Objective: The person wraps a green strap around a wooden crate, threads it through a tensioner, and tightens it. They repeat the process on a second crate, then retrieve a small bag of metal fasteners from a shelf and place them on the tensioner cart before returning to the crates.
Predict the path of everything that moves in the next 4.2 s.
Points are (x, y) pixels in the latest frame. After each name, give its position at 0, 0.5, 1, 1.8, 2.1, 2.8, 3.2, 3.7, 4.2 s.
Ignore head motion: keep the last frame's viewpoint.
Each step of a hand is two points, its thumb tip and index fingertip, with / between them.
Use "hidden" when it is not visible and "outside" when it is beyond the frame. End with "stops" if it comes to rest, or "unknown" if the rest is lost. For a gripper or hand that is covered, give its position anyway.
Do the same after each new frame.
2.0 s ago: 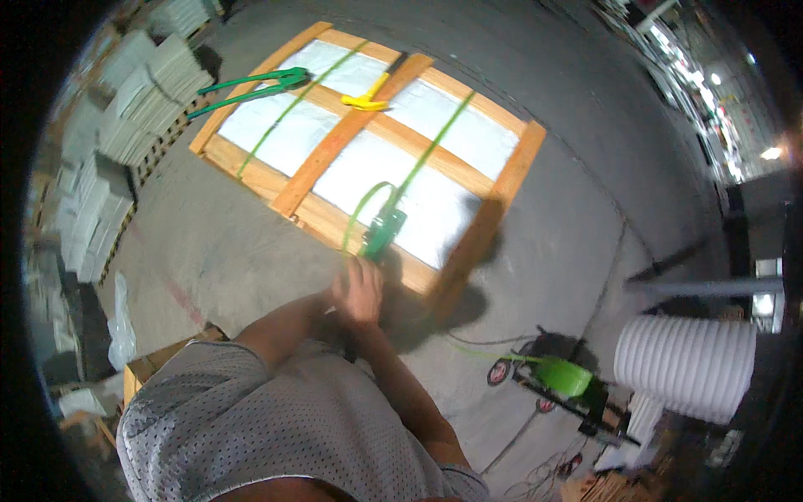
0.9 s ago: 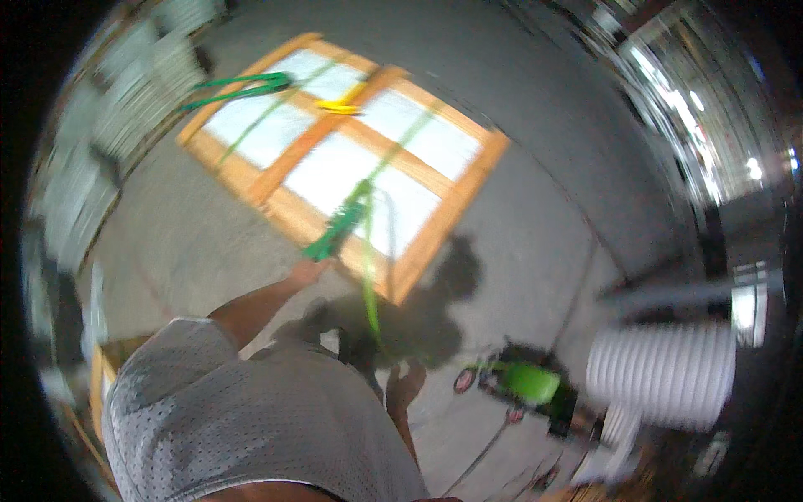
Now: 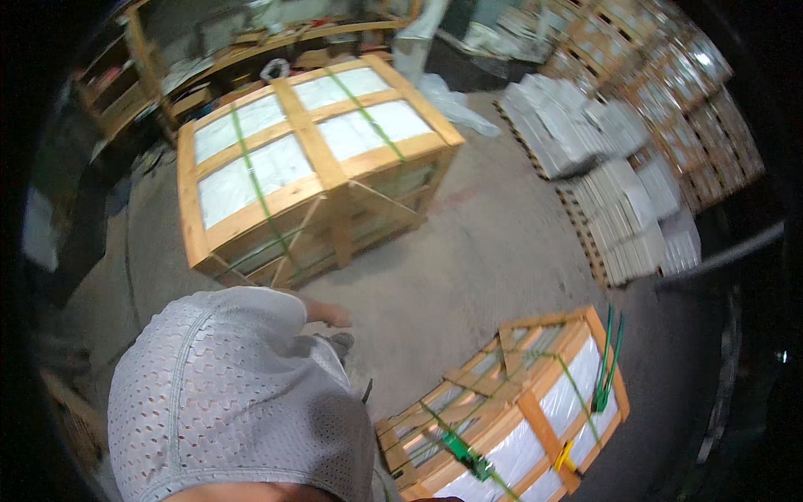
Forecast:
left hand: (351, 324)/(332, 326) (263, 334)/(259, 338) (235, 394)/(231, 397) (184, 359)/(187, 363) (163, 339)/(166, 340) (128, 253)/(130, 256) (140, 188)/(142, 185) (160, 137)/(159, 142) (209, 93)/(205, 99)
right hand: (369, 429)/(371, 430) (401, 402)/(397, 404) (364, 380)/(364, 382) (246, 224)/(250, 231) (209, 187)/(212, 191) (175, 152)/(176, 155) (184, 131)/(186, 133) (205, 94)/(206, 98) (233, 89)/(227, 93)

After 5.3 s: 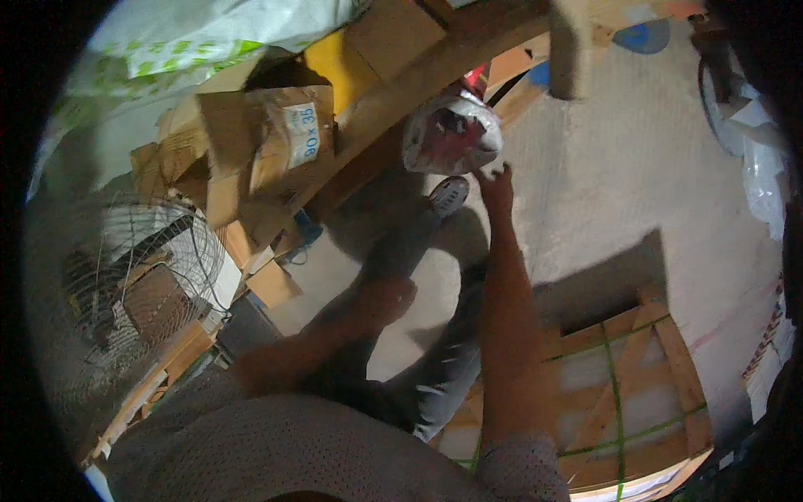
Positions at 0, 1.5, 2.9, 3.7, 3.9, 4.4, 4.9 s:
handful of metal strap seals: hidden hidden hidden (419, 130) (420, 125) (448, 222) (450, 429)
left hand: (412, 291)/(407, 288) (441, 103)/(440, 96) (429, 90)/(432, 87) (420, 107)/(427, 105) (417, 115)/(422, 116) (456, 217)/(459, 216) (471, 418)/(475, 410)
right hand: (474, 168)/(504, 164) (472, 241)/(463, 239) (473, 226)/(463, 223) (468, 275)/(461, 273) (472, 293)/(465, 292) (511, 295)/(509, 279) (496, 412)/(482, 392)

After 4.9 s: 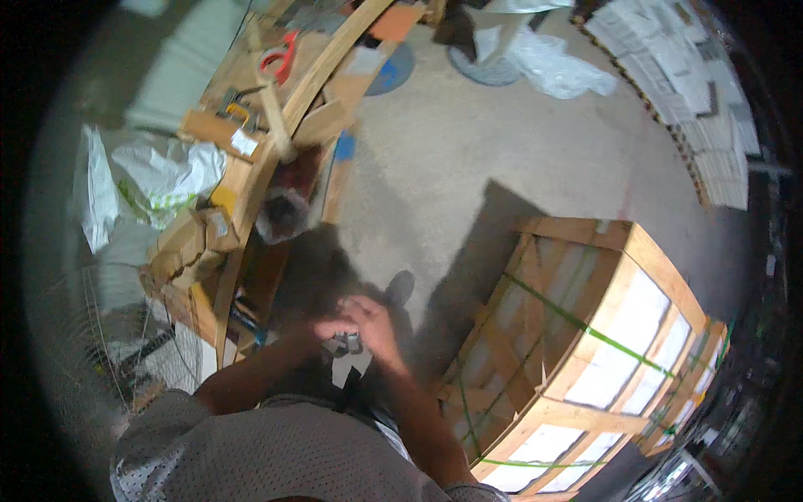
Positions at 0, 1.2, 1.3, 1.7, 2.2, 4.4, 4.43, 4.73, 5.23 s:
handful of metal strap seals: (345, 341) (363, 479) (364, 490) outside outside outside outside outside outside
left hand: (354, 328)/(360, 327) (392, 476)/(379, 478) (389, 487)/(376, 488) outside outside outside outside outside outside
right hand: (350, 301)/(342, 302) (394, 493)/(401, 478) (391, 501)/(397, 488) outside outside outside outside outside outside

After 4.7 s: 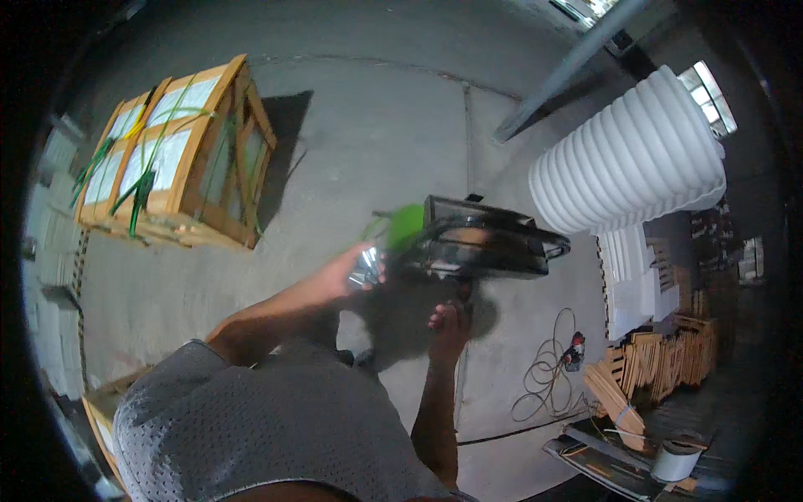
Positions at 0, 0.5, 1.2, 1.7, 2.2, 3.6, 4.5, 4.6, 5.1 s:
handful of metal strap seals: (366, 267) (472, 220) (483, 225) (483, 225) hidden hidden hidden hidden hidden
single metal strap seal: hidden hidden hidden hidden hidden hidden (112, 226) (113, 220) (149, 194)
left hand: (372, 240)/(380, 258) (478, 212)/(478, 211) (481, 219)/(469, 230) (439, 193)/(436, 204) (332, 262)/(337, 270) (140, 268)/(147, 267) (96, 220)/(103, 227) (97, 212)/(103, 221) (131, 181)/(134, 187)
right hand: (454, 311)/(447, 305) (479, 240)/(483, 235) (486, 252)/(484, 252) (477, 253)/(481, 250) (428, 286)/(425, 294) (227, 226)/(236, 225) (99, 225)/(102, 218) (102, 221)/(106, 214) (142, 175)/(146, 179)

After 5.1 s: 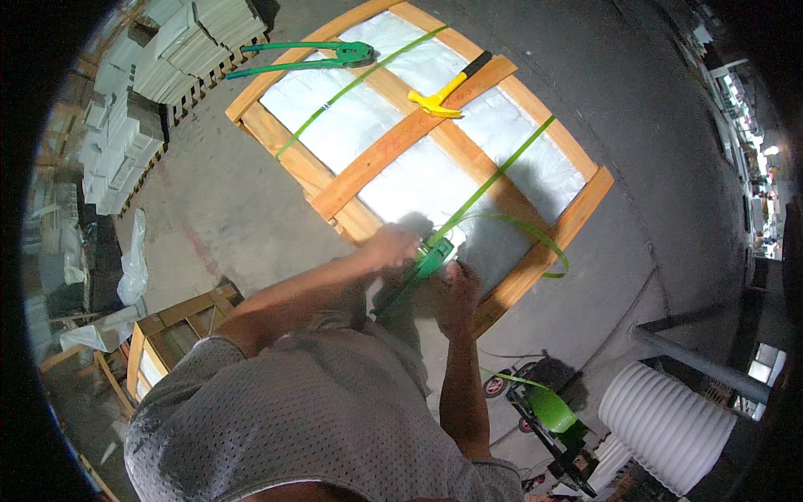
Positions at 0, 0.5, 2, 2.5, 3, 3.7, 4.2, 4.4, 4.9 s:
green long-handled strap crimper: (345, 54) (345, 54) (345, 54) (345, 54) (345, 54) (344, 60) (344, 90) (393, 131) (454, 181)
single metal strap seal: (421, 262) (454, 233) (448, 230) (448, 230) hidden hidden hidden hidden hidden
left hand: (415, 237)/(413, 249) (446, 239)/(447, 238) (431, 234)/(435, 231) (330, 176)/(338, 188) (289, 76)/(300, 85) (287, 37)/(289, 45) (356, 37)/(336, 52) (424, 74)/(404, 89) (498, 116)/(479, 135)
right hand: (448, 268)/(446, 268) (459, 237)/(456, 240) (463, 229)/(460, 232) (455, 303)/(463, 302) (451, 354)/(449, 356) (433, 351)/(431, 351) (517, 150)/(518, 146) (503, 97)/(513, 85) (522, 137)/(513, 143)

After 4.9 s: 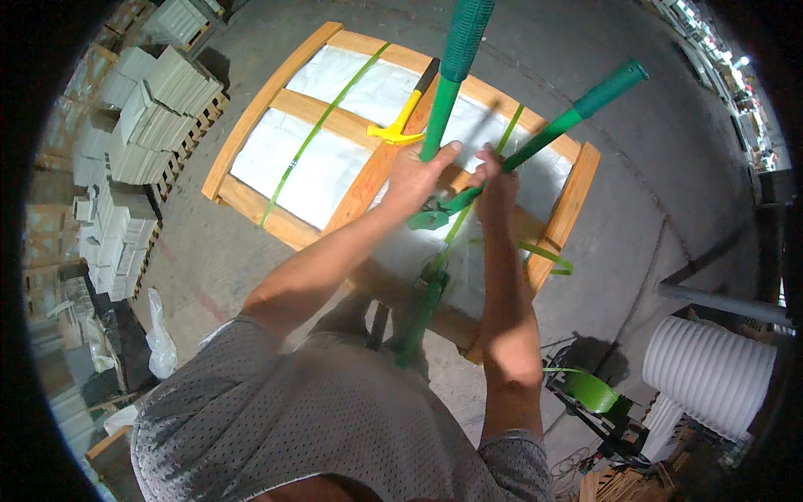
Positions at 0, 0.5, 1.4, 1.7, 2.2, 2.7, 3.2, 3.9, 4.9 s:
green long-handled strap crimper: (433, 212) (455, 228) (455, 240) (455, 239) (449, 242) (447, 245) (444, 250) (434, 246) (441, 246)
left hand: (453, 142)/(439, 168) (403, 118)/(395, 148) (388, 146)/(385, 173) (392, 146)/(387, 174) (388, 168)/(387, 188) (303, 122)/(308, 136) (272, 100)/(276, 131) (237, 98)/(268, 112) (277, 120)/(277, 156)
right hand: (487, 152)/(481, 158) (565, 242)/(555, 241) (558, 254)/(548, 261) (556, 263)/(543, 261) (549, 266)/(542, 260) (613, 300)/(600, 305) (629, 305)/(618, 309) (671, 343)/(656, 341) (656, 357)/(647, 357)

